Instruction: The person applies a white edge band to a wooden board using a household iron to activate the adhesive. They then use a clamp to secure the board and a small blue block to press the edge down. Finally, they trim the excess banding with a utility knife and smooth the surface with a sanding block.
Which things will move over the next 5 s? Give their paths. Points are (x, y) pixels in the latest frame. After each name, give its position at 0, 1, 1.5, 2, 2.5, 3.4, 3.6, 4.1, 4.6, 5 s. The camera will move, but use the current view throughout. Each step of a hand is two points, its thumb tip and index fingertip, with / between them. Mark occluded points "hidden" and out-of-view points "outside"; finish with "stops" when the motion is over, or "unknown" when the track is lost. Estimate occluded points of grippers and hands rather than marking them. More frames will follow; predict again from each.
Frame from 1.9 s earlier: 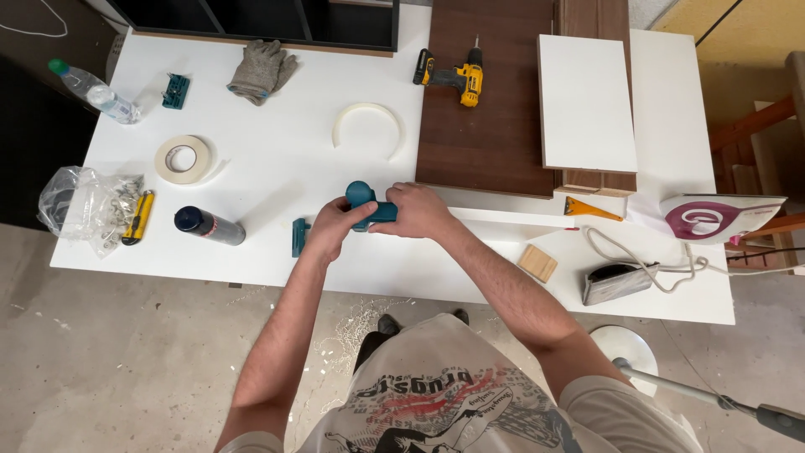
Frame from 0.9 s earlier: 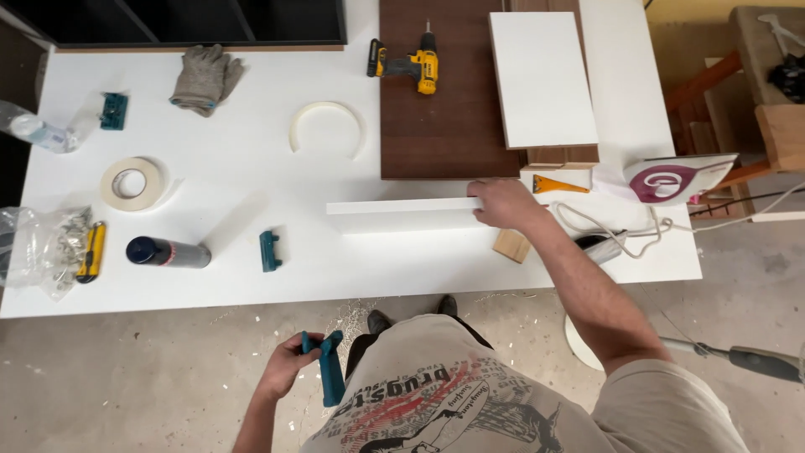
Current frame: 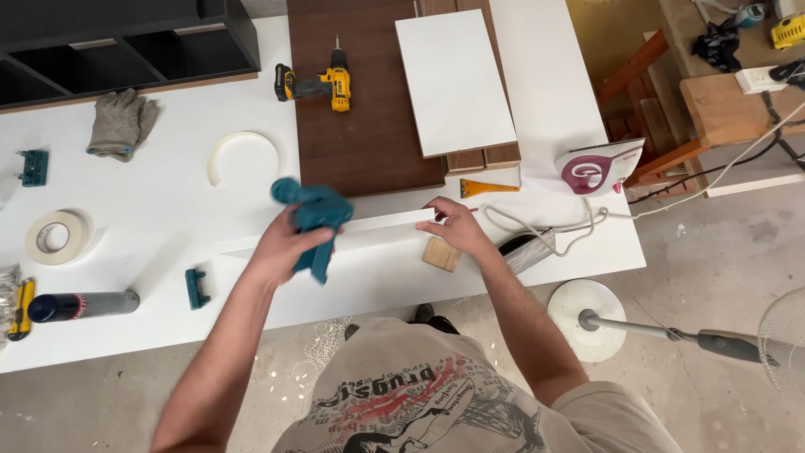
teal edge-band end cutter with handle: (316, 220) (426, 185) (429, 199) (429, 211) (429, 209) (472, 263) (407, 255) (351, 176) (176, 175) (129, 217)
white edge-banded board: (346, 239) (359, 229) (350, 229) (329, 230) (320, 230) (262, 257) (199, 297) (199, 297) (255, 259) (186, 250)
left hand: (335, 233)/(326, 204) (417, 203)/(412, 194) (418, 213)/(414, 204) (416, 224)/(412, 198) (416, 222)/(412, 200) (372, 240)/(375, 201) (369, 264)/(368, 211) (334, 194)/(330, 176) (163, 197)/(157, 190) (146, 235)/(128, 232)
right hand: (418, 226)/(423, 213) (415, 223)/(422, 216) (418, 229)/(425, 223) (424, 224)/(424, 219) (430, 216)/(434, 213) (476, 265)/(480, 258) (415, 254)/(433, 247) (393, 200)/(388, 198) (355, 239)/(352, 224) (349, 239)/(347, 226)

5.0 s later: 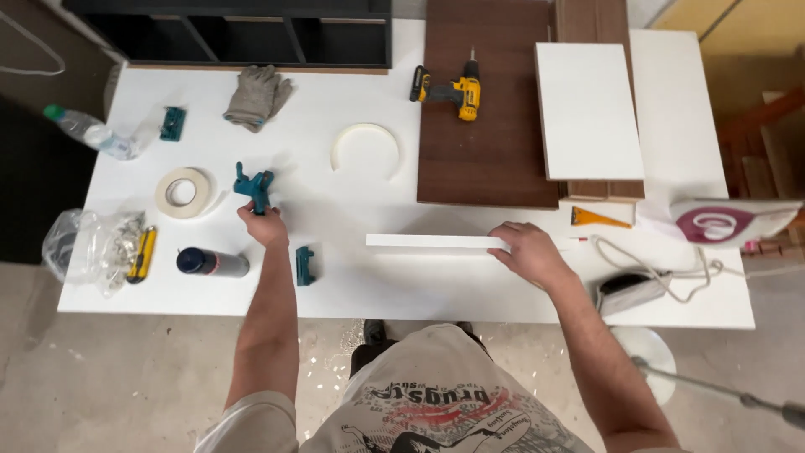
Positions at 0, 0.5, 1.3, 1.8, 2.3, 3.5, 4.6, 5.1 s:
white edge-banded board: (453, 244) (465, 261) (484, 297) (486, 297) (497, 286) (475, 281) stops
small teal edge trimmer block: (304, 266) (304, 266) (304, 266) (304, 266) (304, 266) (430, 364) (391, 345) (385, 335)
small wooden block: (552, 280) (552, 280) (556, 273) (587, 254) (579, 255) stops
left hand: (265, 208)/(251, 202) (314, 208)/(292, 185) (448, 324)/(463, 314) (470, 331)/(483, 321) (490, 327)/(505, 314) (413, 349)/(438, 333) (489, 311)/(507, 300) (488, 309)/(508, 293)
right hand: (493, 250)/(492, 238) (483, 269)/(487, 261) (550, 300)/(548, 282) (564, 279)/(572, 265) (559, 335)/(573, 326) (439, 371)/(456, 363) (394, 347)/(412, 352) (394, 338)/(409, 337)

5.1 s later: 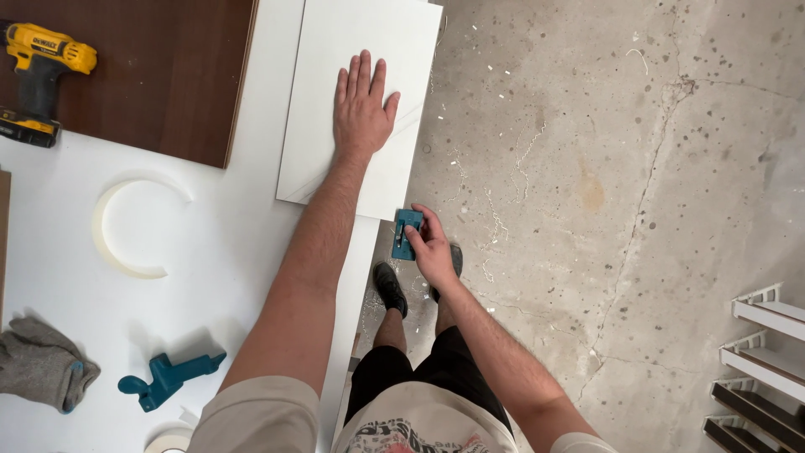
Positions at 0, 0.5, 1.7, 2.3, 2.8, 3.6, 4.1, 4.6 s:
small teal edge trimmer block: (406, 234) (408, 211) (494, 28) (447, 177) (319, 272) stops
orange razor scraper: outside outside outside outside outside outside (387, 2) (388, 256)
left hand: (398, 94)/(381, 59) (396, 95)/(383, 66) (389, 99)/(381, 70) stops
right hand: (409, 228)/(413, 208) (408, 205)/(419, 180) (489, 20)/(514, 5) (435, 177)/(440, 141) (320, 254)/(316, 242) outside (377, 20)/(391, 24) (385, 260)/(377, 260)

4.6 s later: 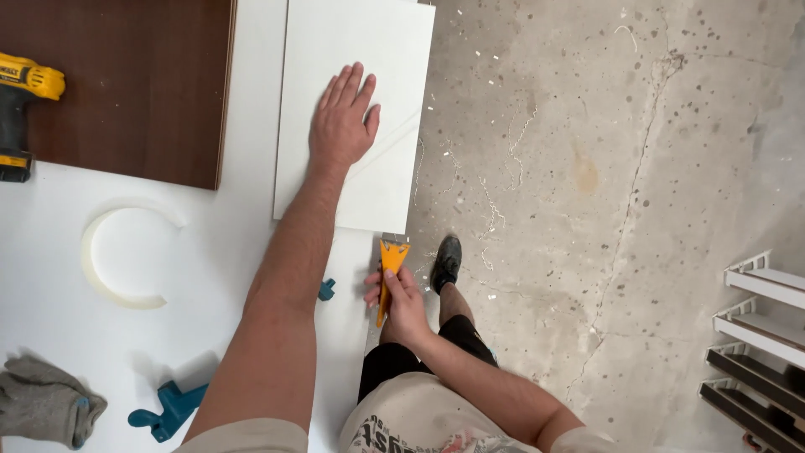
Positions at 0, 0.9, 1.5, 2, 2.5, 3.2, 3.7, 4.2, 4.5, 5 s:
orange razor scraper: (391, 266) (397, 240) (410, 156) (420, 84) (428, 42) (399, 188) (410, 280) (432, 272) (446, 276) (340, 251)
right hand: (388, 271)/(380, 271) (394, 240)/(388, 242) (409, 153)/(400, 158) (419, 81)/(410, 87) (425, 37)/(416, 46) (403, 213)/(403, 190) (410, 267)/(414, 276) (439, 254)/(438, 268) (452, 246)/(444, 239) (334, 253)/(325, 238)

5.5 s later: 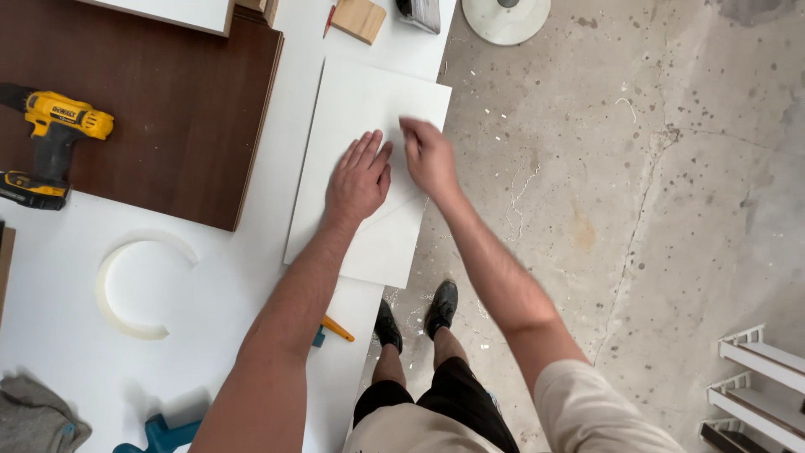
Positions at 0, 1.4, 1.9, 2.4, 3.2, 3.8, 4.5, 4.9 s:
sanding block with black handle: (420, 13) (473, 115) (433, 255) (422, 269) (426, 222) (420, 233) (410, 277) (420, 209)
right hand: (410, 133)/(401, 119) (479, 91)/(491, 101) (446, 245)/(444, 249) (434, 257)/(433, 266) (431, 207)/(431, 224) (424, 217)/(424, 234) (407, 268)/(412, 278) (426, 198)/(432, 193)

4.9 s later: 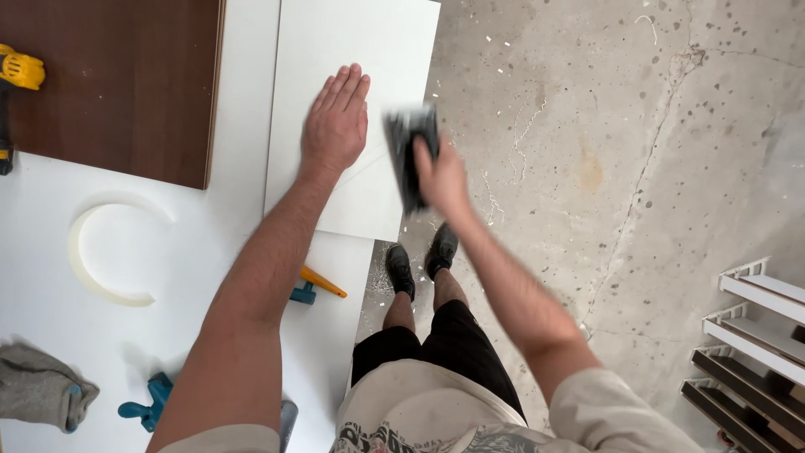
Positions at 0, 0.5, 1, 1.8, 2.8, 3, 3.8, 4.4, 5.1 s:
sanding block with black handle: (413, 156) (422, 140) (412, 159) (419, 111) (413, 203) (441, 51) (398, 246) (422, 90) hidden
right hand: (419, 144)/(426, 137) (432, 123)/(429, 125) (421, 147)/(422, 142) (422, 92)/(425, 94) (420, 186)/(419, 197) (452, 26)/(450, 39) (400, 243)/(402, 244) (424, 74)/(430, 72) unknown

